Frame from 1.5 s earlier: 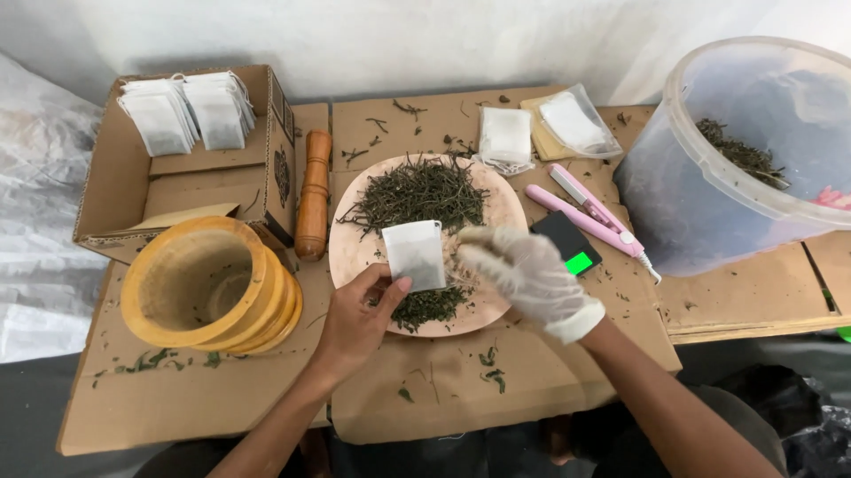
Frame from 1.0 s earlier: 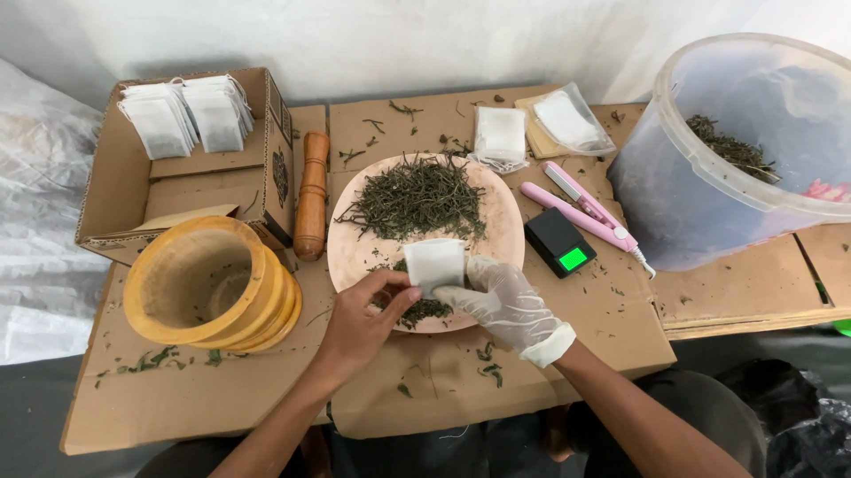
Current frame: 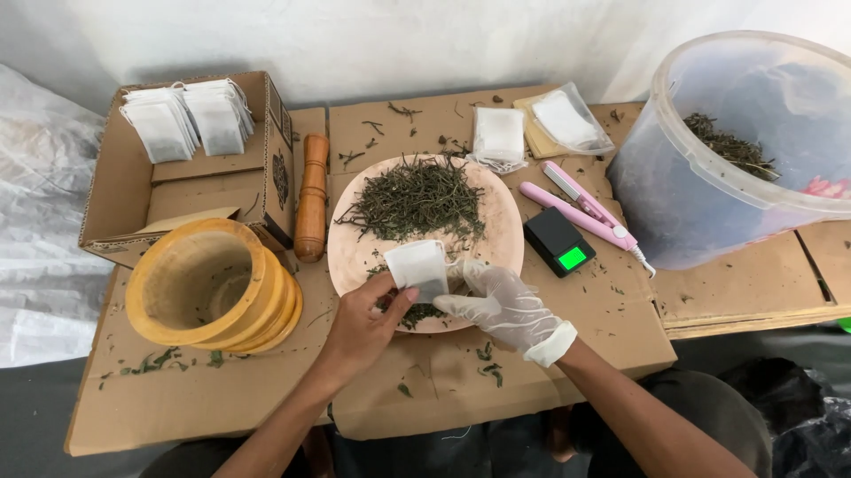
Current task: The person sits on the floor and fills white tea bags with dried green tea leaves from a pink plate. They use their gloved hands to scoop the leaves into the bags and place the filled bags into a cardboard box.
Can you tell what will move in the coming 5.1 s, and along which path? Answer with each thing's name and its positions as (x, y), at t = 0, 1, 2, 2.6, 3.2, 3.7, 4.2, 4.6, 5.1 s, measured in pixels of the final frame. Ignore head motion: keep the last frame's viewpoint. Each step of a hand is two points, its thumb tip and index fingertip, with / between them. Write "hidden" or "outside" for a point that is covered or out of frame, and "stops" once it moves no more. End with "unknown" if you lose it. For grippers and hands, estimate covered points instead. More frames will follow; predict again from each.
white filled tea bag: (418, 270) (443, 261) (459, 263) (429, 268) (433, 278) (435, 262) (449, 281) (449, 285) (439, 270)
left hand: (422, 284)/(421, 291) (422, 291)/(421, 289) (425, 294)/(417, 288) (427, 294)/(417, 290) (430, 297)/(417, 283) (425, 293)/(420, 299) (435, 309)/(430, 311) (435, 311)/(432, 314) (425, 299)/(422, 303)
right hand: (421, 310)/(425, 291) (405, 302)/(421, 283) (428, 300)/(434, 272) (406, 306)/(415, 282) (411, 297)/(421, 278) (407, 306)/(413, 283) (466, 267)/(464, 266) (456, 281)/(444, 279) (453, 266)/(459, 259)

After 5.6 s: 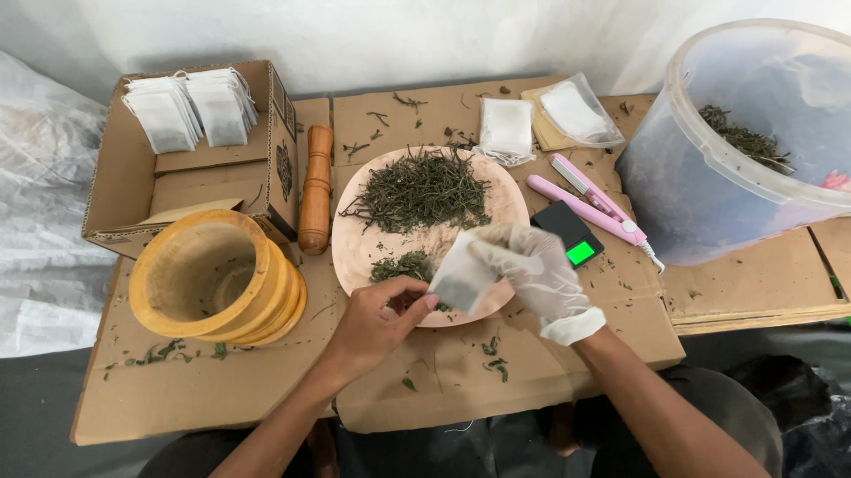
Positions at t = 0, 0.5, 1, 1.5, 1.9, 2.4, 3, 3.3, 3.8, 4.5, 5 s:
white filled tea bag: (464, 272) (573, 210) (572, 215) (572, 215) (570, 212) (568, 199) (410, 198) (256, 173) (149, 127) (150, 129) (140, 124)
left hand: (441, 303)/(439, 304) (413, 279)/(416, 285) (413, 292)/(414, 285) (411, 294)/(414, 290) (412, 295)/(414, 291) (423, 288)/(420, 291) (370, 267)/(365, 251) (264, 161)/(252, 119) (145, 108)/(134, 115) (156, 173)/(168, 165) (173, 185)/(192, 158)
right hand: (466, 247)/(467, 236) (599, 190)/(655, 150) (616, 212)/(623, 217) (615, 206)/(622, 208) (591, 213)/(587, 201) (555, 180)/(561, 157) (417, 190)/(441, 115) (272, 165)/(290, 78) (170, 110)/(146, 70) (202, 129)/(194, 129) (200, 125)/(189, 119)

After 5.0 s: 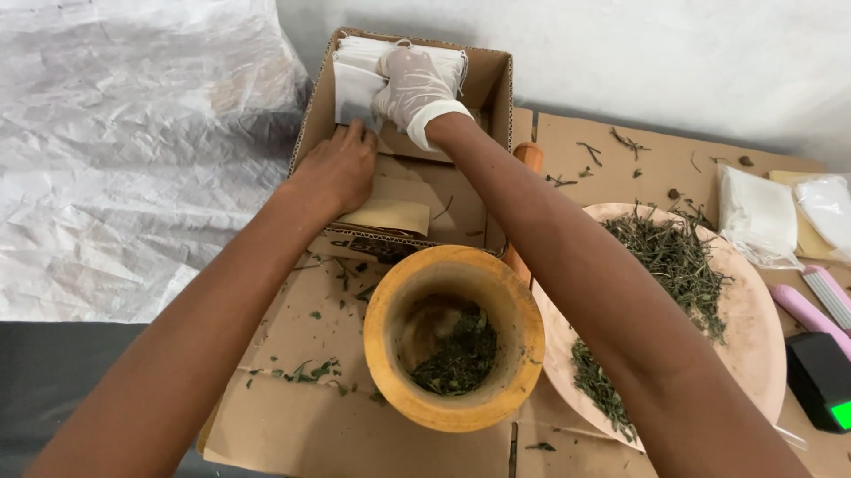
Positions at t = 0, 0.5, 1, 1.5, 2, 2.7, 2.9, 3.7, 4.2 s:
white filled tea bag: (356, 96) (358, 98) (355, 92) (360, 95) (395, 126) stops
left hand: (351, 166)/(371, 138) (356, 168)/(369, 146) (355, 167)/(372, 142) (351, 156)/(364, 147) (473, 176)/(465, 163) (683, 239)/(678, 225) (696, 227)/(699, 217) (721, 224)/(728, 224) (750, 242)/(794, 214)
right hand: (397, 107)/(392, 98) (381, 61)/(389, 34) (381, 88)/(348, 62) (395, 90)/(347, 67) (516, 164)/(512, 140) (730, 261)/(740, 244) (721, 258)/(727, 232) (782, 219)/(792, 233) (735, 217)/(758, 209)

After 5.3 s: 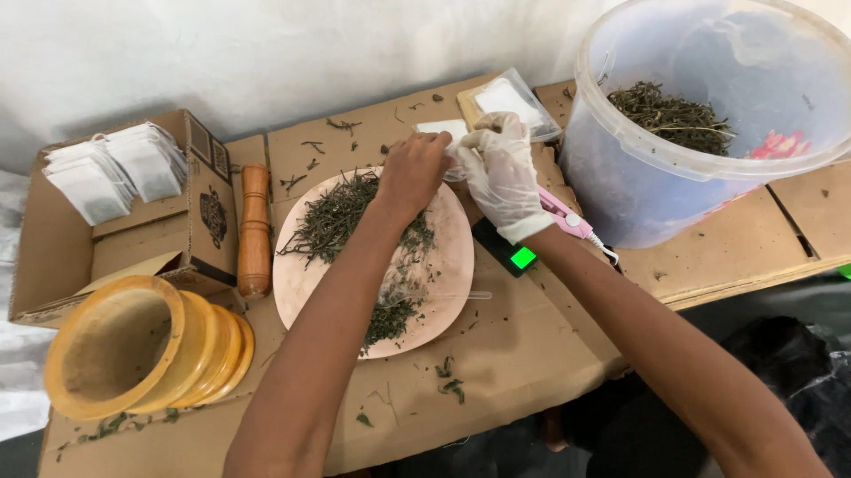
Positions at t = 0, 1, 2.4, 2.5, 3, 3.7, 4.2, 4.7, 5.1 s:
white drawstring tea bag: (453, 154) (404, 269) (359, 290) (360, 291) (367, 296) (360, 301) (373, 301) (370, 307) (326, 284)
left hand: (448, 160)/(448, 147) (368, 306)/(366, 286) (365, 299)/(368, 290) (364, 299)/(367, 291) (357, 298)/(358, 291) (354, 298)/(357, 289) (389, 321)/(374, 274) (394, 324)/(377, 275) (343, 296)/(328, 252)
right hand: (462, 148)/(465, 144) (410, 267)/(415, 262) (381, 298)/(373, 281) (381, 301)/(370, 286) (382, 291)/(380, 281) (345, 328)/(343, 293) (369, 320)/(365, 297) (366, 320)/(355, 301) (435, 319)/(440, 287)

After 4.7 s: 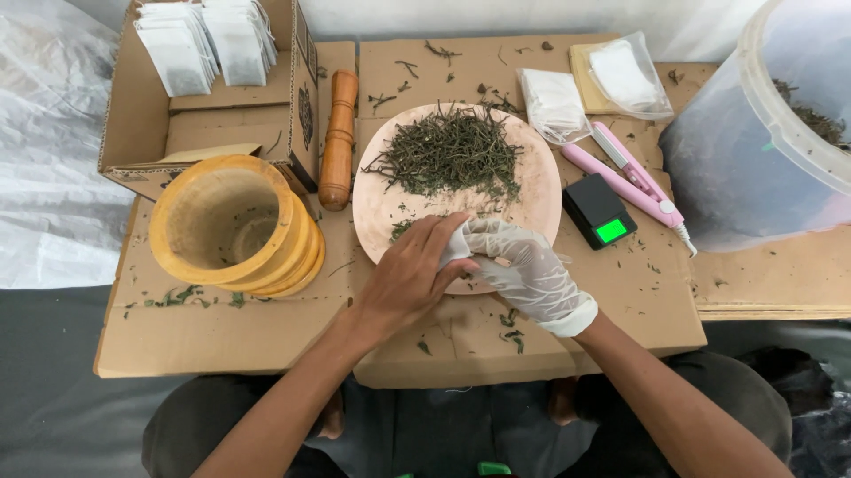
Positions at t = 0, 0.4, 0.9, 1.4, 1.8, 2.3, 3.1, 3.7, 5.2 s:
white drawstring tea bag: (456, 243) (421, 210) (407, 221) (421, 221) (418, 222) (427, 225) (430, 225) (435, 232) (429, 225)
clear plastic spoon: (560, 256) (504, 241) (508, 218) (499, 167) (518, 189) (519, 228) (506, 221) (502, 215) (497, 211)
left hand: (476, 265)/(465, 214) (440, 225)/(426, 179) (429, 242)/(411, 191) (445, 246)/(427, 189) (441, 246)/(423, 186) (447, 250)/(433, 193) (450, 250)/(437, 192) (454, 258)/(443, 199) (449, 247)/(431, 193)
right hand: (452, 255)/(445, 234) (505, 271)/(513, 241) (516, 225)/(525, 215) (522, 212)/(508, 194) (540, 197)/(538, 169) (554, 198)/(551, 208) (544, 191)/(540, 200) (554, 184)/(544, 191) (546, 192)/(539, 198)

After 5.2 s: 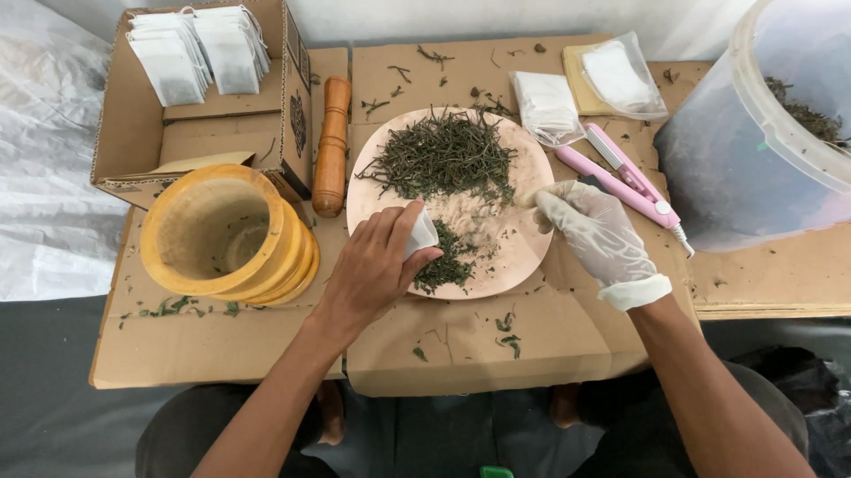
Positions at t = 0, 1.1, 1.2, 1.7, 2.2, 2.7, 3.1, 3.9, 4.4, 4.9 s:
white drawstring tea bag: (422, 232) (429, 235) (427, 235) (430, 236) (440, 247) (445, 250) (443, 249) (435, 237) (433, 238) (424, 232)
clear plastic spoon: (489, 216) (498, 230) (498, 231) (495, 216) (476, 232) (468, 240) (478, 244) (484, 221) (518, 180) (508, 198)
left hand: (442, 253)/(424, 200) (448, 255)/(431, 203) (447, 254)/(432, 204) (449, 257)/(434, 205) (457, 269)/(445, 214) (464, 271)/(457, 213) (457, 268)/(453, 216) (459, 259)/(439, 197) (452, 258)/(444, 209) (443, 252)/(436, 203)
right hand: (539, 197)/(533, 202) (514, 198)/(517, 207) (524, 196)/(524, 205) (554, 181)/(544, 188) (517, 211)/(504, 214) (490, 234)/(478, 235) (506, 232)/(485, 232) (545, 225)/(517, 220) (567, 165)/(546, 178) (548, 176)/(534, 187)

